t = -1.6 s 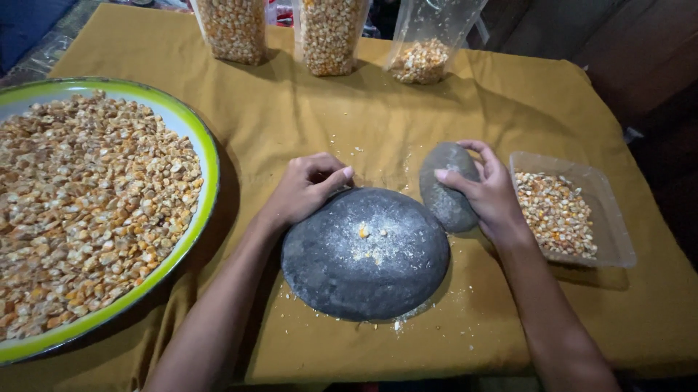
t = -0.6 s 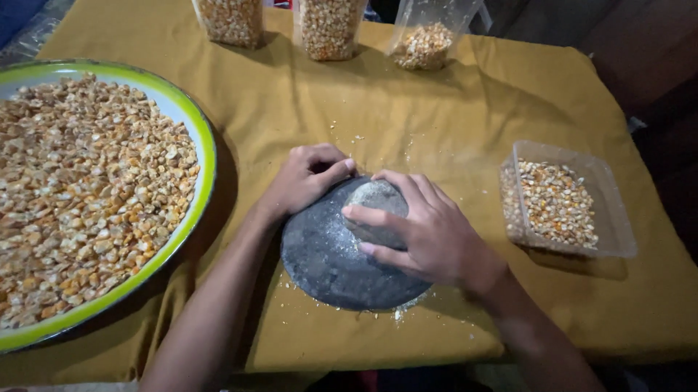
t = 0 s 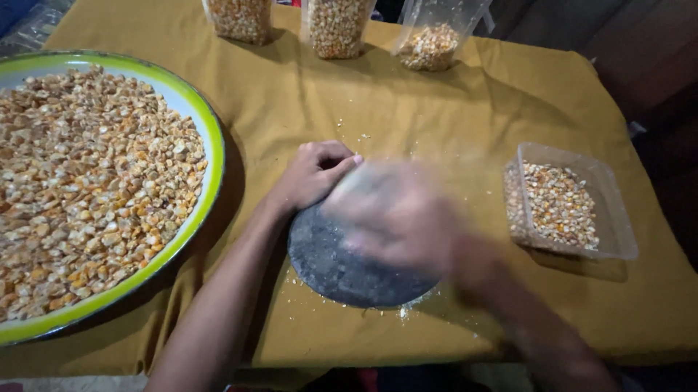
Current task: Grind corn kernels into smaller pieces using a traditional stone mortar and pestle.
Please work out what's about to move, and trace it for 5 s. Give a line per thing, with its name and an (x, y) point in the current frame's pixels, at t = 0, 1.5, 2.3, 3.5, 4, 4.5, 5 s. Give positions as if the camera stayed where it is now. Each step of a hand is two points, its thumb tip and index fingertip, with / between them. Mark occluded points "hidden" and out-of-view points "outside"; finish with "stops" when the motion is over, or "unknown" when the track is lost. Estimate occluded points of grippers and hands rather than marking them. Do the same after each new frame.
small grey oval pestle stone: (365, 196) (450, 172) stops
clear plastic tub of corn: (567, 205) (567, 205) (567, 205) (567, 205) (567, 205) (567, 205) (525, 218)
left hand: (360, 158)/(356, 173) (364, 226)/(374, 209) (358, 225)/(355, 216) (137, 213)/(133, 199) (131, 197)/(126, 192) (418, 199)/(409, 191) (484, 219)/(493, 198)
right hand: (345, 243)/(328, 214) (470, 142)/(465, 155) (388, 230)/(386, 223) (166, 205)/(161, 193) (262, 204)/(254, 198) (543, 221)/(541, 218) (495, 256)/(501, 204)

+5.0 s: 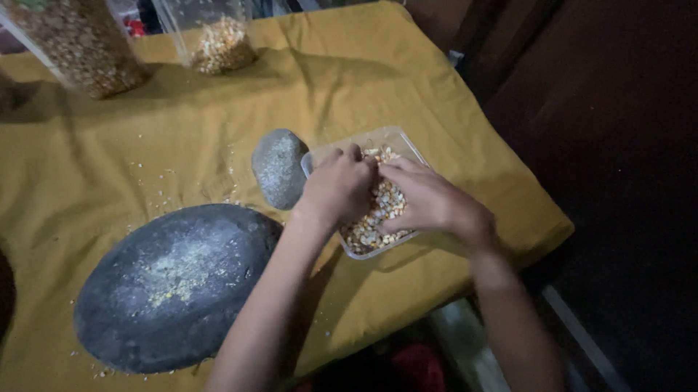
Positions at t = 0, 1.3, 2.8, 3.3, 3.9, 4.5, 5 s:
left hand: (366, 196)/(369, 173) (376, 196)/(378, 171) (364, 174)/(376, 145) (376, 189)/(384, 169) (374, 186)/(369, 180) (373, 177)/(367, 178) (372, 179)/(366, 178)
right hand: (378, 232)/(370, 179) (408, 178)/(404, 164) (406, 167)/(413, 170) (413, 172)/(409, 167) (400, 176)/(393, 173) (380, 166)/(376, 168) (380, 164)/(383, 173)

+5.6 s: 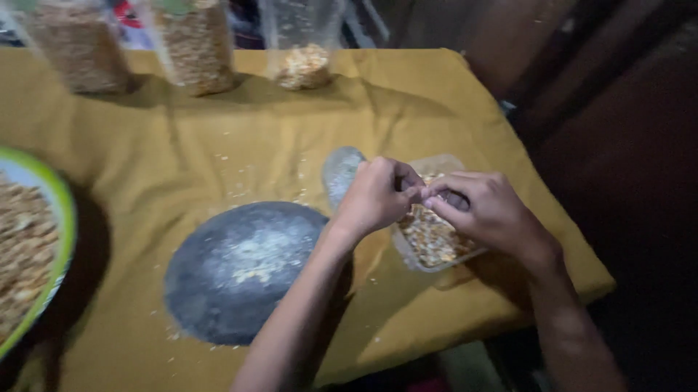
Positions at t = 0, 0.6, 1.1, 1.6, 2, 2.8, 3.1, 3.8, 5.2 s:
small grey oval pestle stone: (344, 176) (344, 176) (344, 176) (344, 176) (344, 176) (344, 176) (344, 176) (359, 177) (248, 240)
left hand: (417, 191)/(420, 193) (277, 240)/(278, 233) (264, 240)/(262, 238) (232, 188)/(236, 179) (226, 187)/(230, 189) (271, 245)/(271, 232) (275, 249)/(273, 237) (253, 192)/(261, 188) (262, 203)/(280, 193)
right hand: (430, 201)/(428, 195) (297, 232)/(288, 227) (292, 246)/(280, 226) (361, 250)/(359, 246) (452, 189)/(450, 185) (288, 238)/(281, 232) (286, 241)/(280, 232) (331, 160)/(369, 140) (252, 279)/(235, 233)

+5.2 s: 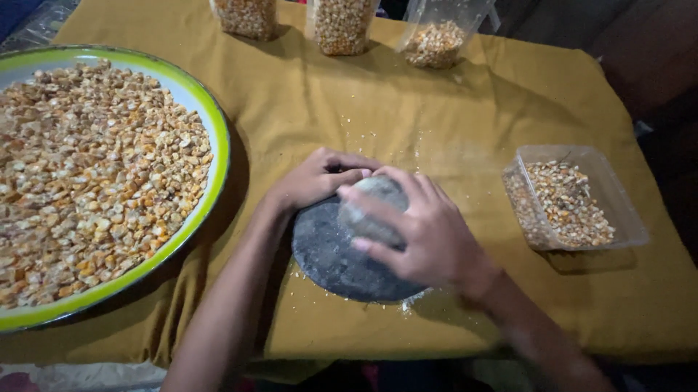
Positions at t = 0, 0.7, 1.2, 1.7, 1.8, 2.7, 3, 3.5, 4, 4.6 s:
small grey oval pestle stone: (374, 210) (350, 194) (380, 164) (408, 168) (366, 194) (413, 205) (474, 171) (473, 174) (481, 171) (481, 171)
left hand: (367, 176)/(382, 169) (347, 177)/(370, 160) (335, 165)/(349, 176) (341, 160)/(366, 164) (335, 163)/(363, 162) (338, 164)/(366, 164) (340, 165)/(370, 160) (343, 165)/(369, 162) (344, 170)/(364, 171) (345, 168)/(364, 169)
right hand: (356, 248)/(349, 200) (331, 224)/(315, 174) (363, 194)/(343, 175) (391, 195)/(378, 131) (333, 237)/(329, 217) (401, 219)/(385, 168) (490, 110)/(464, 136) (469, 150)/(475, 164) (487, 102)/(484, 100) (490, 114)/(490, 118)

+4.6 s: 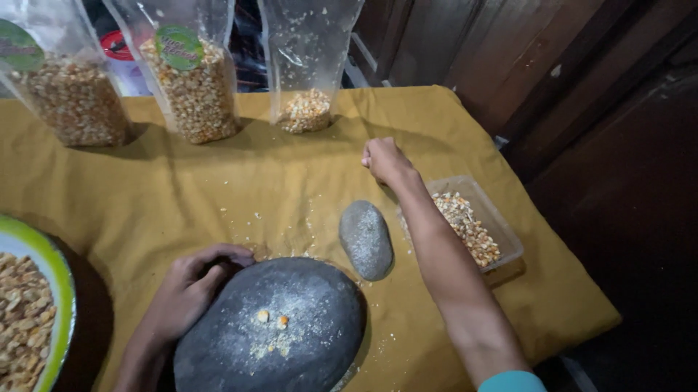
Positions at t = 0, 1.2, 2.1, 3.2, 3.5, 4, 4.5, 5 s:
small grey oval pestle stone: (365, 240) (365, 240) (356, 225) (278, 275) (266, 279) (274, 274) (337, 227) (344, 218)
yellow corn kernel: (365, 163) (269, 279) (284, 284) stops
left hand: (228, 266)/(251, 260) (218, 254)/(249, 240) (221, 252)/(251, 236) (229, 251)/(257, 241) stops
right hand: (371, 162)/(371, 167) (273, 278)/(271, 272) (331, 221)/(374, 190) (271, 300)/(247, 251) (260, 300)/(226, 276) (268, 298)/(242, 274) (344, 213)/(340, 163) (351, 189)/(346, 194)

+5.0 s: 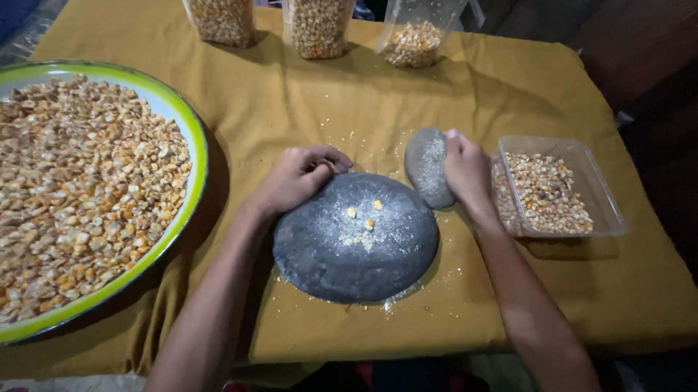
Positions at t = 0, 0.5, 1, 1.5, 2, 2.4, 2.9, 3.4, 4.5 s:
orange corn kernel: (370, 224) (370, 224) (370, 224) (370, 224) (370, 224) (370, 224) (358, 211) hidden hidden
left hand: (327, 169)/(350, 165) (353, 220)/(359, 211) (344, 209)/(341, 201) (170, 212)/(171, 201) (92, 227)/(98, 222) (298, 198)/(301, 190) (319, 151)/(325, 150) (326, 157)/(335, 152) (310, 163)/(323, 162)
right hand: (446, 138)/(436, 145) (379, 213)/(370, 202) (377, 212)/(372, 206) (235, 224)/(231, 211) (125, 222)/(124, 217) (351, 193)/(345, 184) (361, 213)/(355, 203) (354, 211)/(345, 201) (318, 279)/(305, 271)

